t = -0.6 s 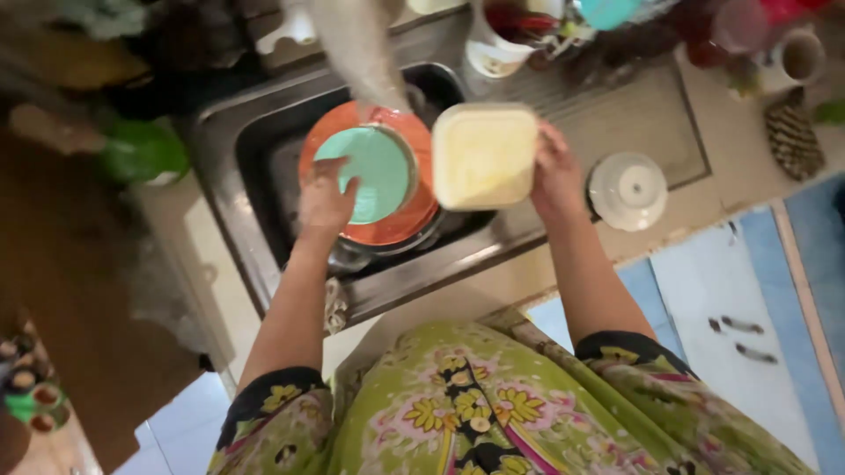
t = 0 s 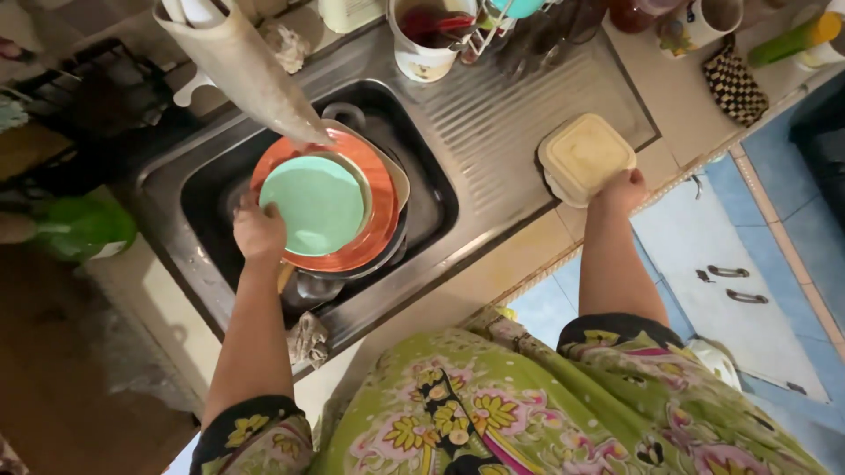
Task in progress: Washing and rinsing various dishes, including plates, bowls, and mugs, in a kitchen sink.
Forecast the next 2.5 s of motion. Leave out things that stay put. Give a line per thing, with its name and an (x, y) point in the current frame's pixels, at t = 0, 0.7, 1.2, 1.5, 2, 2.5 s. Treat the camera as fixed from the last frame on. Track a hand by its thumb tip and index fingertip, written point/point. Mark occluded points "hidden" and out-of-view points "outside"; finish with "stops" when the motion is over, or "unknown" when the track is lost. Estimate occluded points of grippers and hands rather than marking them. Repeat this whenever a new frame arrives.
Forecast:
cream square plastic container: (586, 158) (560, 167) stops
mint green plate: (313, 206) (301, 162) (252, 165) (255, 161) (293, 183) (314, 169)
left hand: (269, 206)/(251, 197) (270, 140)/(265, 125) (219, 173)/(230, 163) (279, 157)/(261, 131) (247, 155)/(282, 165) (268, 182)/(253, 179)
right hand: (628, 165)/(629, 163) (318, 138)/(307, 114) (276, 189)/(266, 169) (293, 126)/(288, 118) (296, 216)/(289, 203) (302, 179)/(279, 145)

